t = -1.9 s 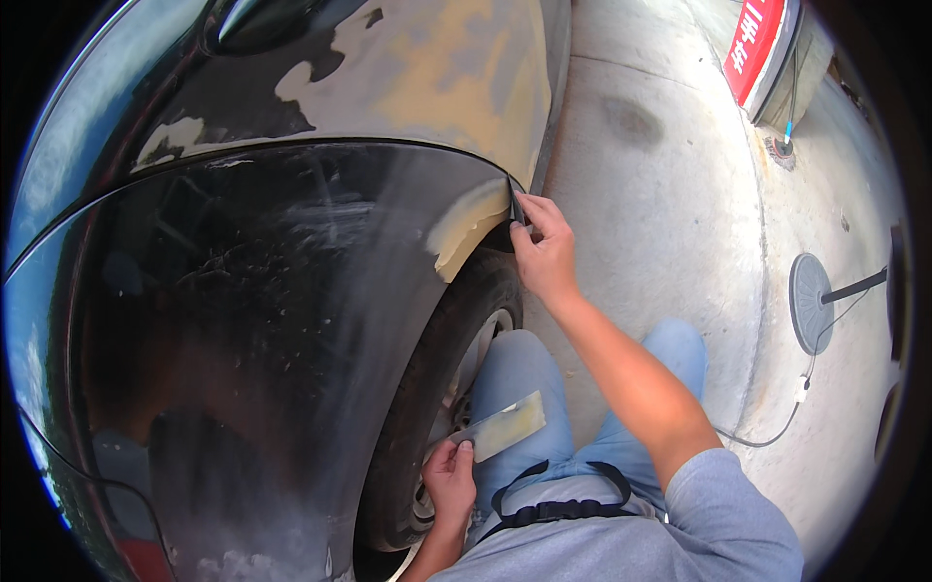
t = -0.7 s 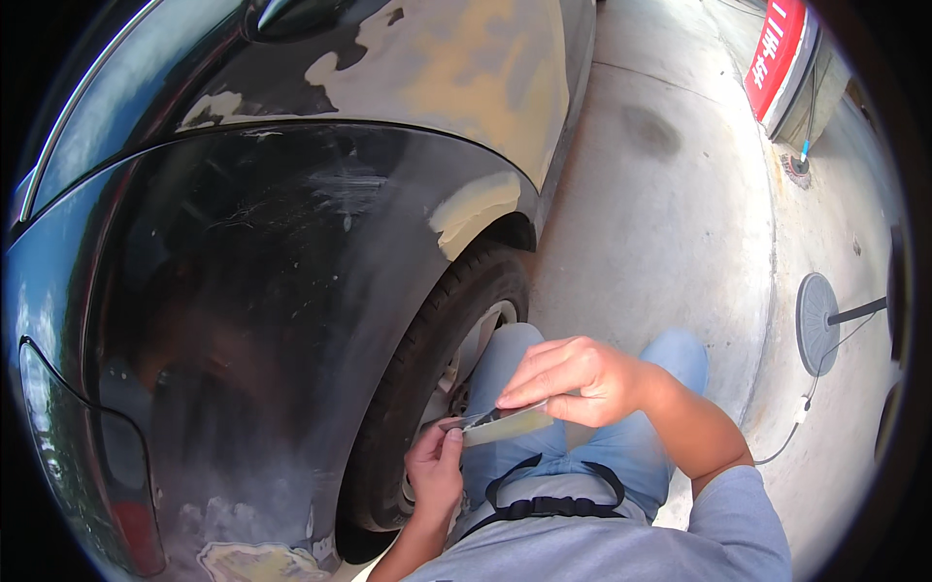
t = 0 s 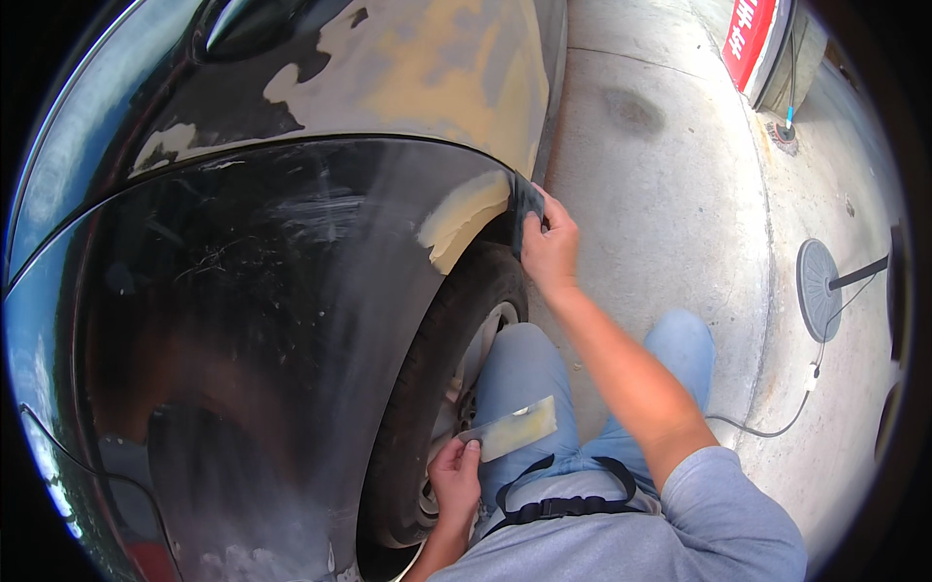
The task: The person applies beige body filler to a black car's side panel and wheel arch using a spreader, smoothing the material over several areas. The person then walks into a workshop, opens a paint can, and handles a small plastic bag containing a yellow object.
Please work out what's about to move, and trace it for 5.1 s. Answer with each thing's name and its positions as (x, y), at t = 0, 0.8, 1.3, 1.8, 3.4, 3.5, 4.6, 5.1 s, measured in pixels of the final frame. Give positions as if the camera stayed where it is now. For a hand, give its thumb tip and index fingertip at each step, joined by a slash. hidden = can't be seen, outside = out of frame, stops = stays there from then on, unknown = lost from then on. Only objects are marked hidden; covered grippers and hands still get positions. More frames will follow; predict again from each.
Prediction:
wide rectangular metal spreader: (524, 211) (507, 208) (458, 259) (458, 358) (551, 393) (555, 393) (510, 205) (445, 286)
left hand: (473, 442)/(477, 439) (479, 445)/(480, 437) (481, 444)/(482, 437) (478, 443)/(480, 434) (446, 445)/(450, 432) (444, 445)/(448, 433) (482, 447)/(484, 439) (484, 444)/(486, 438)
right hand: (532, 215)/(532, 188) (505, 234)/(508, 193) (470, 305)/(455, 255) (508, 368)/(470, 350) (583, 397)/(557, 402) (588, 373)/(566, 376) (512, 230)/(510, 188) (462, 332)/(434, 279)

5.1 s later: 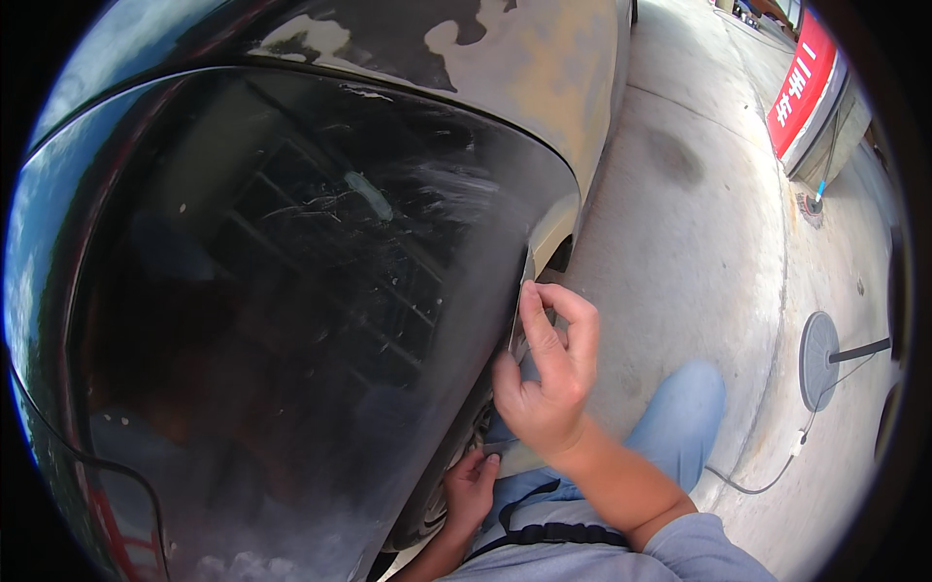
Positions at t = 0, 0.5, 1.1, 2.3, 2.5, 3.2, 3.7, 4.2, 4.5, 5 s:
wide rectangular metal spreader: (523, 291) (561, 402) (610, 253) (525, 259) (478, 308) (608, 352) (580, 240) (547, 348) (617, 410) (653, 414)
narrow filler-coated putty knife: (514, 457) (535, 454) (530, 451) (530, 455) (530, 453) (531, 446) (531, 452) (537, 446) (554, 429) (586, 442)
left hand: (494, 456)/(497, 451) (491, 456)/(496, 447) (488, 455)/(490, 446) (498, 458)/(500, 450) (501, 455)/(501, 446) (483, 454)/(489, 445) (489, 457)/(491, 447) (488, 453)/(491, 440) (500, 433)/(506, 421) (533, 461)/(532, 447)
right hand: (523, 340)/(523, 282) (578, 412)/(553, 395) (616, 259)/(609, 239) (538, 319)/(529, 261) (504, 366)/(480, 311) (625, 354)/(611, 350) (601, 245)/(592, 237) (599, 347)/(582, 340) (662, 404)/(639, 403) (674, 417)/(657, 415)

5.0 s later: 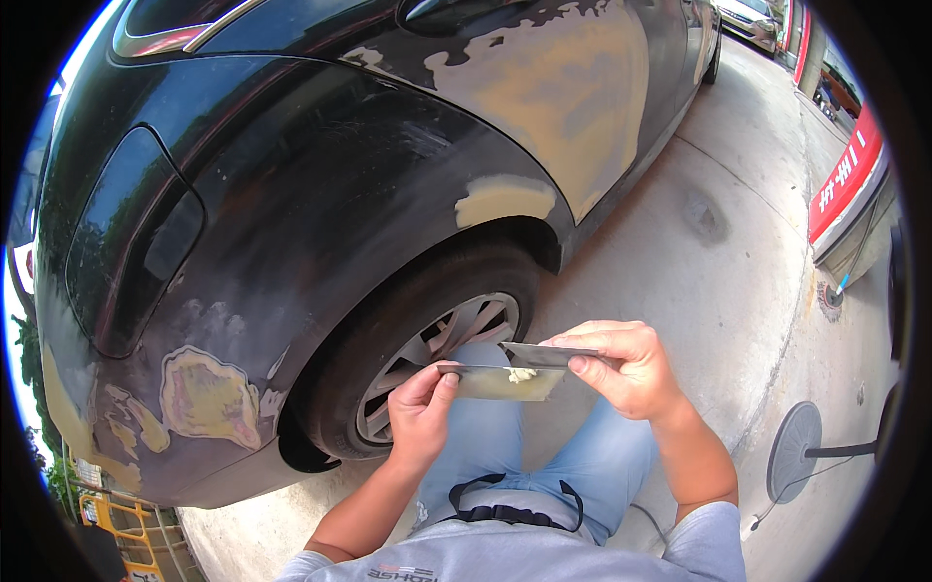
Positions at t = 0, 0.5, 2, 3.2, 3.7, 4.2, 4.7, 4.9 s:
wide rectangular metal spreader: (550, 355) (467, 416) (405, 478) (196, 362) (263, 356) (232, 372) (246, 369) (284, 380)
narrow filler-coated putty knife: (501, 381) (501, 460) (329, 522) (402, 462) (404, 476) stops
left hand: (450, 376)/(456, 368) (472, 442)/(475, 430) (337, 547)/(335, 541) (386, 464)/(389, 455) (386, 474)/(388, 475) stops
right hand: (572, 369)/(553, 356) (466, 408)/(453, 408) (389, 464)/(380, 465) (218, 370)/(188, 370) (286, 373)/(256, 365) (253, 389)/(225, 381) (266, 388)/(241, 378) (299, 398)/(281, 392)

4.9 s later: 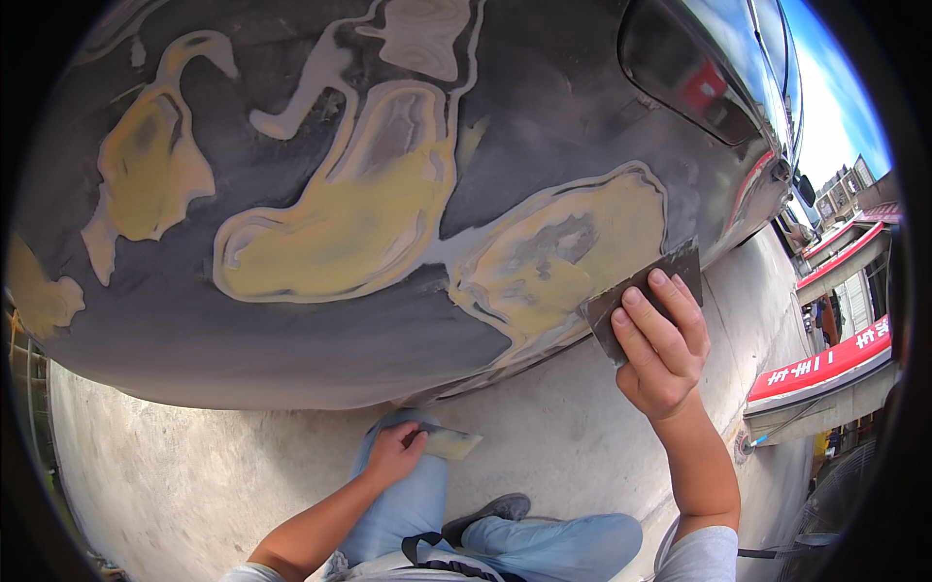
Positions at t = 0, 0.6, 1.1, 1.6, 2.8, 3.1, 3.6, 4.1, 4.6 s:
wide rectangular metal spreader: (641, 301) (619, 225) (619, 331) (618, 394) (553, 469) (582, 433) (562, 433) (582, 268) (590, 254)
narrow filler-coated putty knife: (446, 442) (446, 439) (445, 436) (519, 451) (525, 510) (516, 423) (505, 452) (458, 449) (455, 452)
left hand: (425, 435)/(421, 433) (426, 433)/(421, 430) (422, 435)/(419, 433) (474, 437)/(482, 427) (529, 479)/(534, 471) (487, 432)/(493, 414) (493, 466)/(502, 449) (443, 445)/(439, 441) (442, 449)/(442, 438)
right hand: (630, 327)/(618, 311) (634, 272)/(619, 231) (606, 352)/(591, 341) (638, 404)/(631, 380) (557, 461)/(551, 453) (598, 432)/(596, 413) (582, 429)/(587, 411) (581, 320)/(569, 288) (603, 309)/(589, 272)

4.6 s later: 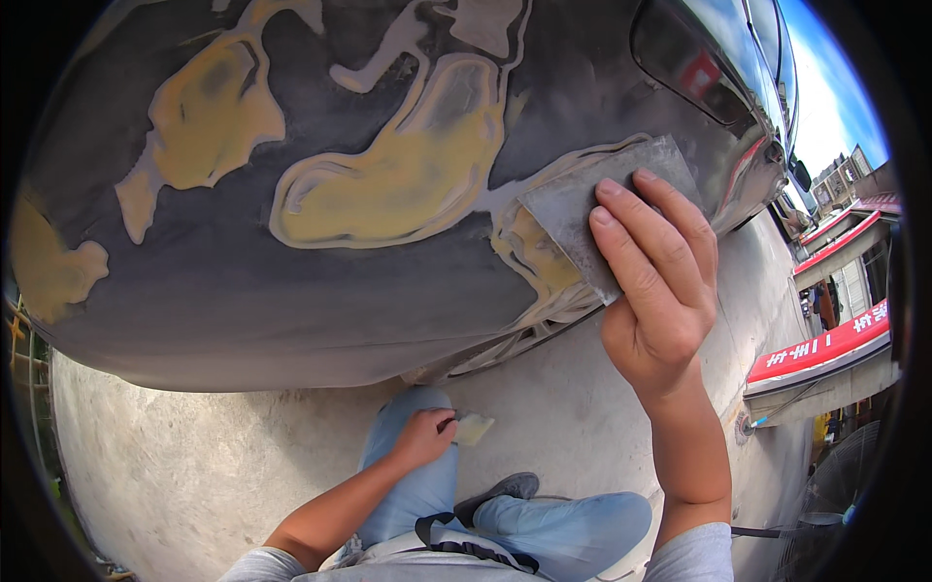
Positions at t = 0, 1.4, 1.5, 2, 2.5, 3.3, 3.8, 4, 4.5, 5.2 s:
wide rectangular metal spreader: (604, 215) (603, 357) (602, 368) (602, 395) (574, 379) (564, 341) (541, 412) (544, 419) (638, 330) (524, 311)
narrow filler-coated putty knife: (467, 428) (495, 420) (522, 414) (513, 383) (480, 422) (463, 418) (490, 424) (481, 418) (463, 416) (477, 423)
left hand: (455, 425)/(454, 415) (460, 408)/(462, 402) (477, 400)/(483, 393) (475, 389)/(476, 376) (470, 429)/(473, 415) (445, 419)/(443, 409) (453, 413)/(453, 406) (447, 404)/(449, 396) (438, 412)/(436, 405) (435, 421)/(433, 413)
right hand: (617, 265)/(604, 230) (602, 371)/(598, 353) (614, 381)/(602, 360) (612, 391)/(606, 375) (567, 400)/(570, 385) (534, 370)/(529, 364) (555, 420)/(543, 401) (558, 423)/(546, 415) (641, 355)/(650, 330) (482, 356)/(534, 301)

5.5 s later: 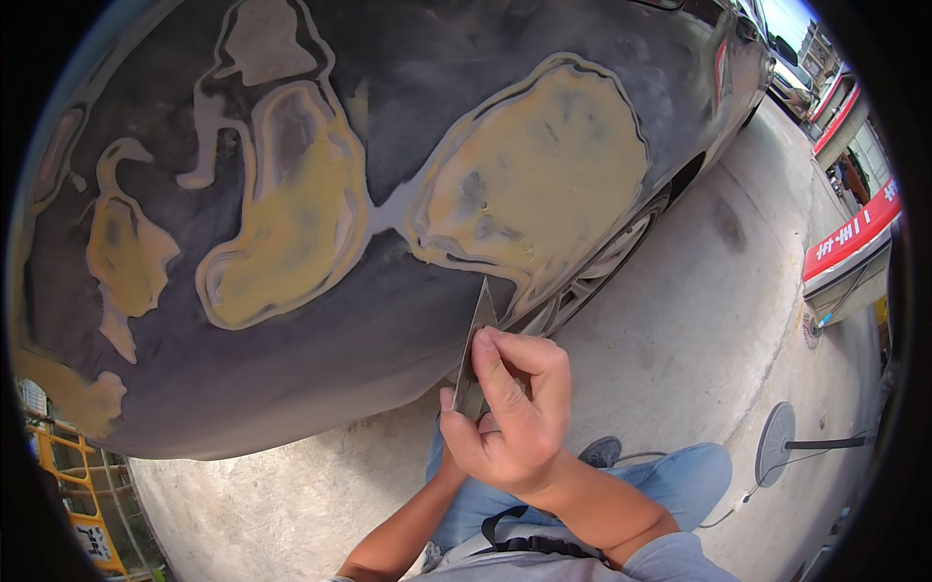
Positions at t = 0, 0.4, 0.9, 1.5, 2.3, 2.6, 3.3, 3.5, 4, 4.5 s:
wide rectangular metal spreader: (476, 346) (602, 377) (616, 400) (622, 415) (626, 374) (643, 373) (630, 371) (651, 361) (649, 360) (641, 372)
narrow filler-coated putty knife: (536, 411) (545, 415) (551, 405) (595, 456) (573, 405) (569, 368) (580, 380) (595, 377) (588, 374) (580, 394)
left hand: (494, 415)/(493, 409) (502, 408)/(508, 399) (520, 392)/(523, 378) (588, 426)/(593, 418) (576, 413)/(585, 393) (543, 384)/(544, 367) (562, 394)/(567, 388) (560, 396)/(555, 409) (556, 399)/(556, 407) (568, 404)/(576, 391)
right hand: (468, 393)/(479, 336) (615, 388)/(604, 374) (627, 406)/(608, 390) (626, 405)/(616, 402) (637, 370)/(636, 353) (654, 365)/(650, 345) (645, 367)/(647, 348) (660, 357)/(661, 340) (666, 357)/(665, 333) (661, 366)/(659, 345)

